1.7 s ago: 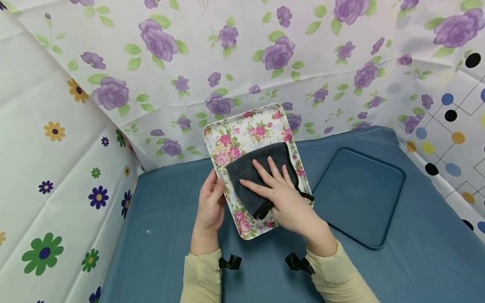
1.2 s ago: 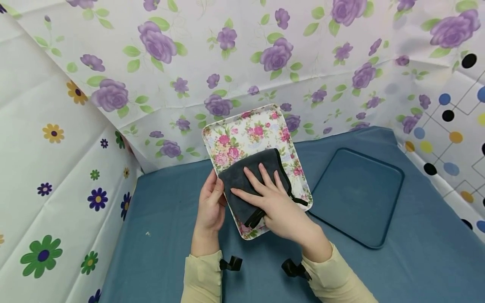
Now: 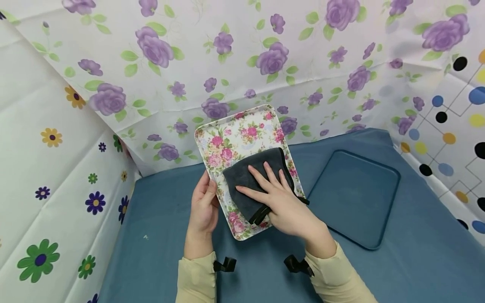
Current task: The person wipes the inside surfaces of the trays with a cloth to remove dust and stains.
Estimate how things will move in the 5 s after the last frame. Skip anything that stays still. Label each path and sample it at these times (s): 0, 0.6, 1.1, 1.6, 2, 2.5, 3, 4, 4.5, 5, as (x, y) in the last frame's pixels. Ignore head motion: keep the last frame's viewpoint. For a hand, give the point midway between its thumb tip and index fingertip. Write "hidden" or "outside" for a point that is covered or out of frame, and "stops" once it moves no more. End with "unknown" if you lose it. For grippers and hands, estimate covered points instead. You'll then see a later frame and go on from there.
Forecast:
dark grey cloth: (258, 183) (262, 180) (263, 179) (262, 182) (255, 186) (250, 190) (248, 192) (258, 185) (263, 183) (251, 191)
right hand: (255, 193) (259, 190) (261, 189) (259, 191) (253, 197) (247, 202) (244, 204) (255, 195) (259, 191) (248, 201)

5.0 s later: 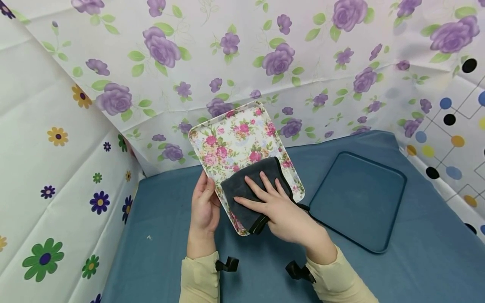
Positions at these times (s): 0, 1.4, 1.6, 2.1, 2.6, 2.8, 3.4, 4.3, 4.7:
dark grey cloth: (255, 192) (266, 185) (266, 186) (258, 193) (252, 200) (256, 198) (265, 192) (258, 199) (255, 204)
right hand: (253, 202) (264, 193) (263, 194) (256, 201) (251, 211) unknown

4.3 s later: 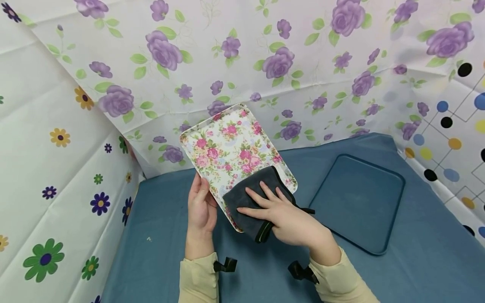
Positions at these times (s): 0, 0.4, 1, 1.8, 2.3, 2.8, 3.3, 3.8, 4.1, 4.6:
white floral tray: (239, 168) (237, 169) (236, 169) (233, 167) (233, 167) (236, 169) (237, 176) (245, 194) (241, 200) (235, 204)
dark grey cloth: (258, 200) (254, 205) (271, 195) (263, 201) (258, 205) (275, 196) (270, 188) (295, 175) (309, 175) (315, 179)
left hand: (201, 168) (200, 169) (200, 168) (198, 169) (198, 168) (200, 169) (205, 170) (213, 180) (207, 186) (203, 190)
right hand: (256, 210) (253, 215) (269, 204) (260, 211) (259, 214) (273, 203) (276, 189) (304, 176) (316, 176) (323, 180)

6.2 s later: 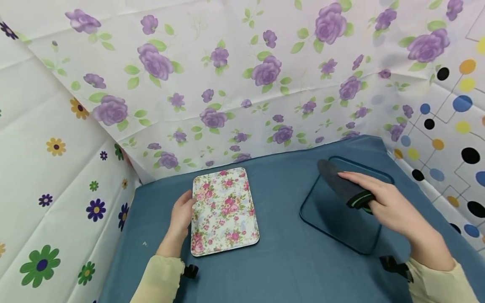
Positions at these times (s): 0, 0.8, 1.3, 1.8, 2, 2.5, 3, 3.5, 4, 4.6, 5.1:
dark grey cloth: (345, 185) (393, 187) (389, 188) (390, 189) (392, 188) (388, 185) (373, 179) (352, 151) (328, 152) (315, 155) (300, 166)
dark blue tray: (348, 205) (348, 205) (345, 205) (346, 207) (344, 210) (336, 217) (318, 216) (294, 195) (292, 183) (291, 182) (293, 179)
left hand: (192, 193) (290, 185) (309, 189) (304, 198) (299, 199) (300, 204) (282, 208) (264, 202) (259, 194) stops
right hand: (351, 184) (396, 184) (393, 185) (393, 184) (395, 183) (390, 181) (378, 176) (360, 157) (336, 159) (320, 164) (294, 177)

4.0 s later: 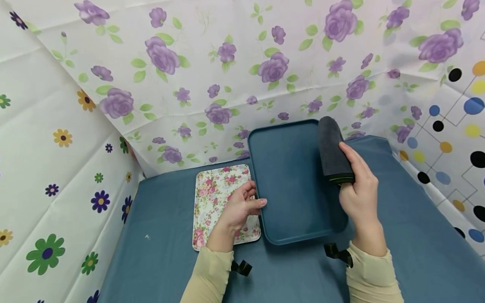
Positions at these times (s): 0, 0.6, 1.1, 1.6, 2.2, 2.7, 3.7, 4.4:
dark grey cloth: (334, 151) (321, 154) (305, 164) (295, 168) (304, 166) (308, 167) (329, 161) (339, 159)
dark blue tray: (297, 182) (296, 180) (298, 178) (302, 180) (312, 185) stops
left hand: (263, 192) (264, 191) (264, 191) (266, 194) (274, 202) stops
right hand: (341, 159) (325, 163) (299, 176) (292, 179) (295, 178) (298, 177) (317, 171) (326, 168)

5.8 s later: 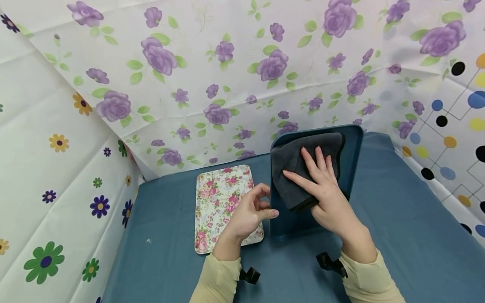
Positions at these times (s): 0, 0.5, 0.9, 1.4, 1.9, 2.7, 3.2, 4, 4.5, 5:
dark grey cloth: (305, 168) (304, 169) (313, 165) (326, 161) (325, 162) (302, 170) (301, 171) (313, 167) (322, 163) (305, 169)
dark blue tray: (314, 182) (314, 181) (316, 182) (314, 180) (313, 180) (311, 177) (311, 177) (309, 175) stops

